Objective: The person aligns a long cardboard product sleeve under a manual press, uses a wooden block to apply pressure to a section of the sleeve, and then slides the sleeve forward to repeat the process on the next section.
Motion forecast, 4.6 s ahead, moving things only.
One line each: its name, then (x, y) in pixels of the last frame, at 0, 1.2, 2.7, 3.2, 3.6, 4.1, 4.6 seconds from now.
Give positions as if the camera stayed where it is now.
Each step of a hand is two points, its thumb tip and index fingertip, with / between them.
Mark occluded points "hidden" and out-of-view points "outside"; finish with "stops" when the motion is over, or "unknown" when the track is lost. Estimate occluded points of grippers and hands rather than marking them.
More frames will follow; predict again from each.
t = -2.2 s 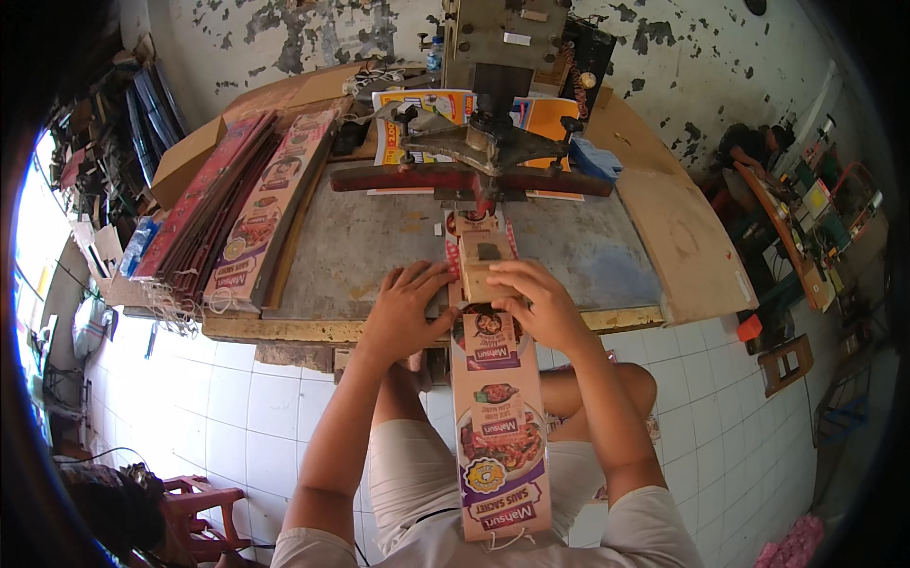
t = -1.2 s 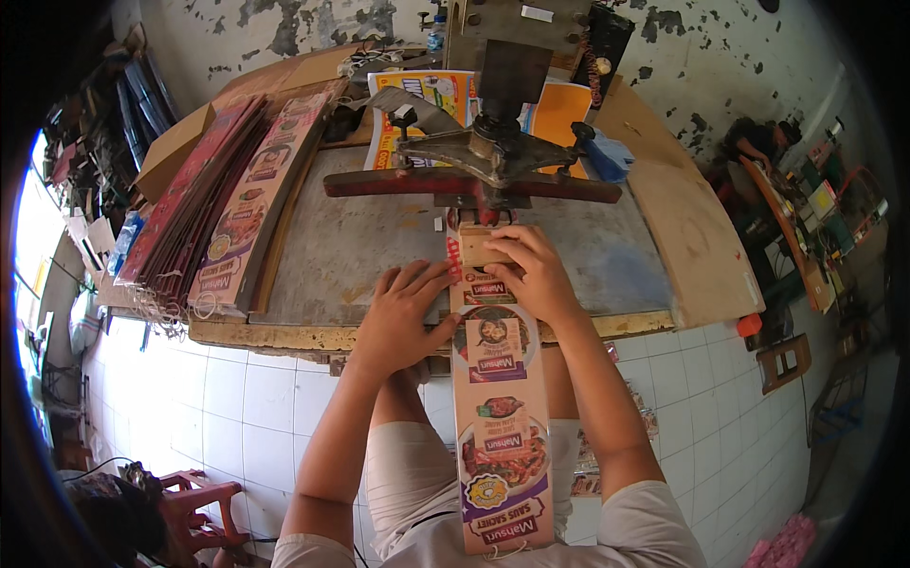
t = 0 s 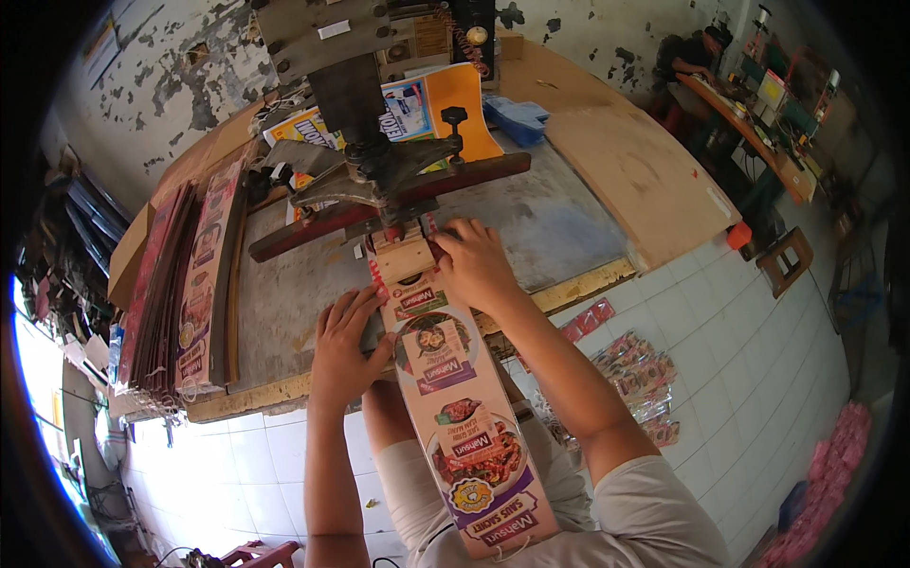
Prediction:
long printed cardboard sleeve: (449, 386) (463, 389) (462, 374) stops
wooden block: (404, 257) (404, 259) (646, 231) stops
left hand: (386, 337)/(378, 299) (401, 337)/(383, 298) (389, 382)/(372, 364) (392, 381)/(375, 368) (393, 383)/(377, 370) (393, 383)/(377, 366) (394, 380)/(370, 356)
right hand: (443, 259)/(437, 240) (427, 273)/(419, 247) (533, 328)/(535, 293) (538, 330)/(540, 296) unknown

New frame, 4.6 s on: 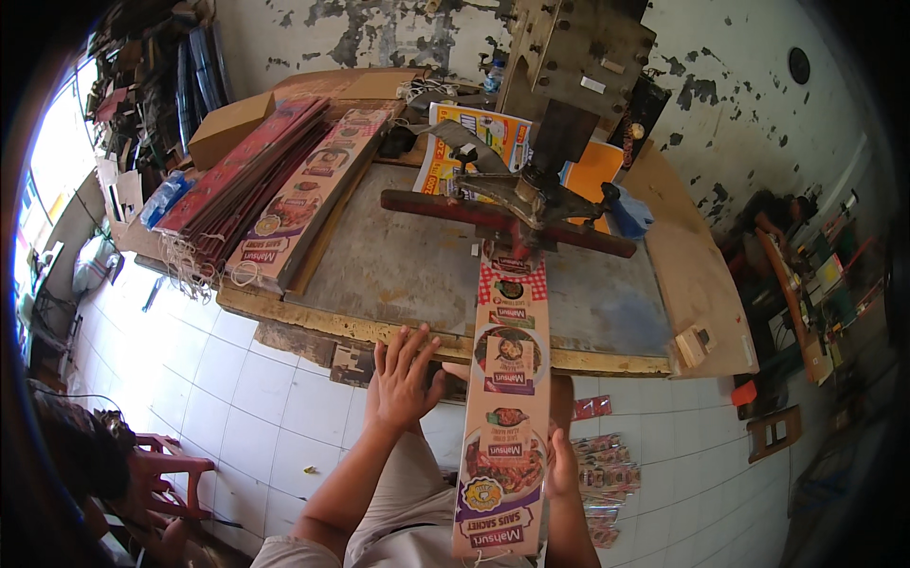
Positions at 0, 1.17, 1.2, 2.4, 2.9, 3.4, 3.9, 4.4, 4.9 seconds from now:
long printed cardboard sleeve: (508, 395) (510, 363) stops
left hand: (438, 371)/(432, 341) (473, 341)/(472, 294) stops
right hand: (552, 432)/(536, 407) (560, 355)/(575, 331) (561, 345)/(576, 320) (530, 335)/(541, 307) (530, 336)/(540, 307) (529, 337)/(540, 307) (528, 338)/(540, 307) (544, 329)/(555, 304) (677, 350)/(687, 334)

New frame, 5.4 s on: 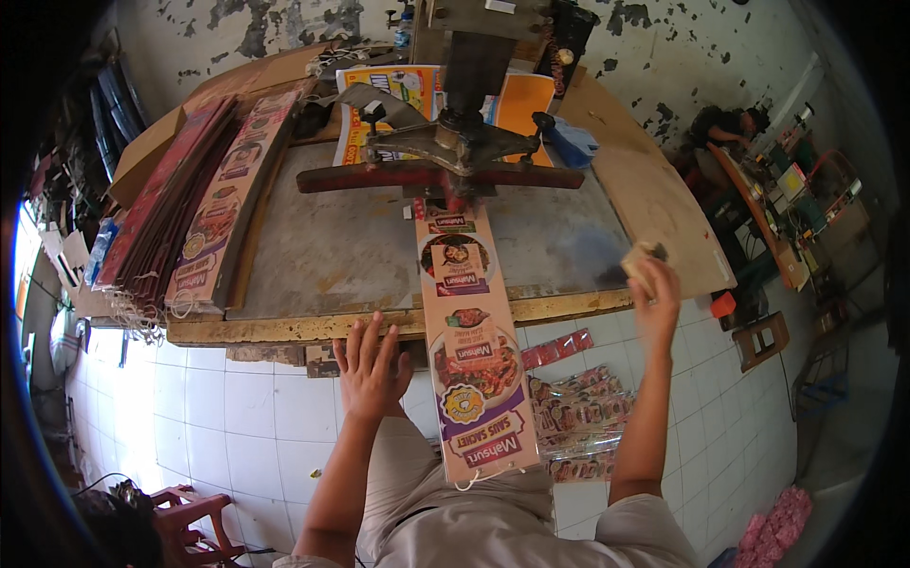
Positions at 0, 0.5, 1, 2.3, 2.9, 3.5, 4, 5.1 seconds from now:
wooden block: (643, 264) (480, 317) stops
small clear plastic piece: hidden hidden (598, 261) (589, 272) (469, 280) (473, 284) (477, 289) (479, 297)
left hand: (399, 352)/(391, 327) (392, 357)/(382, 333) (393, 358)/(379, 333) (393, 359)/(378, 329) (411, 325)/(395, 288) (451, 291)/(451, 267) (446, 322)/(452, 298) (449, 320)/(452, 306)
right hand: (631, 283)/(640, 264) (538, 312)/(547, 281) (582, 267)/(590, 246) (600, 262)/(601, 256) (502, 290)/(481, 267) (503, 307)/(489, 257) (502, 316)/(500, 266) (503, 317)/(509, 296)

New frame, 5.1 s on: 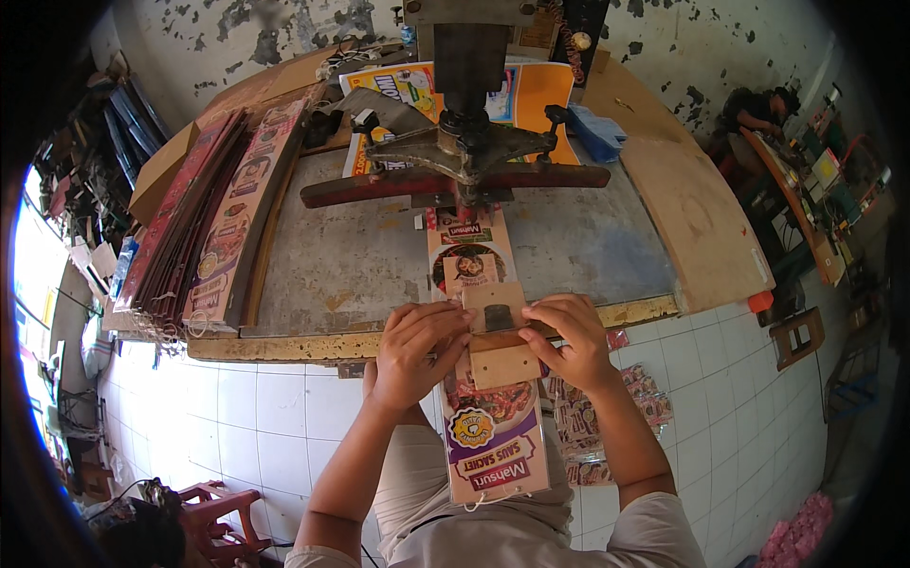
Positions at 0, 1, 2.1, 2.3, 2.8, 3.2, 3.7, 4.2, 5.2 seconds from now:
wooden block: (499, 335) (499, 333) (500, 334) (499, 332) (481, 310) (471, 248) (467, 244) stops
small clear plastic piece: (495, 312) (496, 312) (495, 309) (497, 306) (480, 286) hidden hidden hidden hidden
left hand: (464, 337)/(466, 323) (464, 336)/(469, 325) (438, 345)/(430, 308) (440, 344)/(433, 303) (442, 342)/(436, 302) (441, 342)/(437, 303) (442, 348)/(438, 309) (443, 352)/(437, 310) (429, 349)/(430, 308)
right hand: (521, 334)/(526, 312) (521, 335)/(524, 314) (506, 390)/(506, 364) (507, 385)/(508, 360) (505, 359)/(499, 333) (481, 270)/(475, 248) (477, 269)/(474, 246) (478, 268)/(477, 246) (504, 248)/(501, 230)

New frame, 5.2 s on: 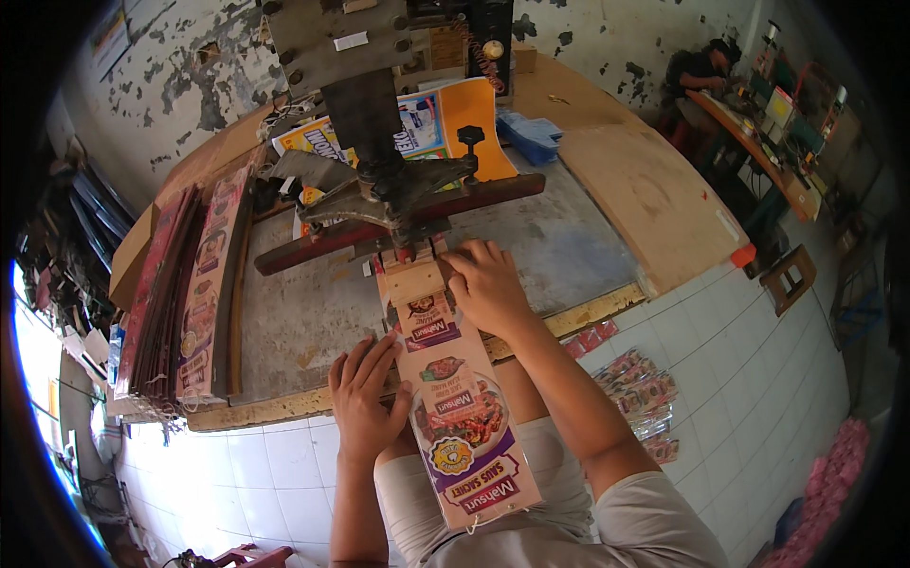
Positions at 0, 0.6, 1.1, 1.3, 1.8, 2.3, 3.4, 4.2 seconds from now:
wooden block: (415, 280) (417, 278) (416, 280) (419, 301) (613, 276) stops
left hand: (402, 387)/(394, 348) (404, 384)/(396, 349) (411, 381)/(401, 343) (411, 384)/(394, 347) (410, 397)/(393, 374) stops
right hand: (456, 275)/(450, 257) (454, 277)/(450, 257) (436, 300)/(440, 276) (451, 334)/(453, 308) (605, 312)/(624, 301) (541, 357)/(549, 331) (514, 359)/(523, 333) (532, 407)/(526, 373)

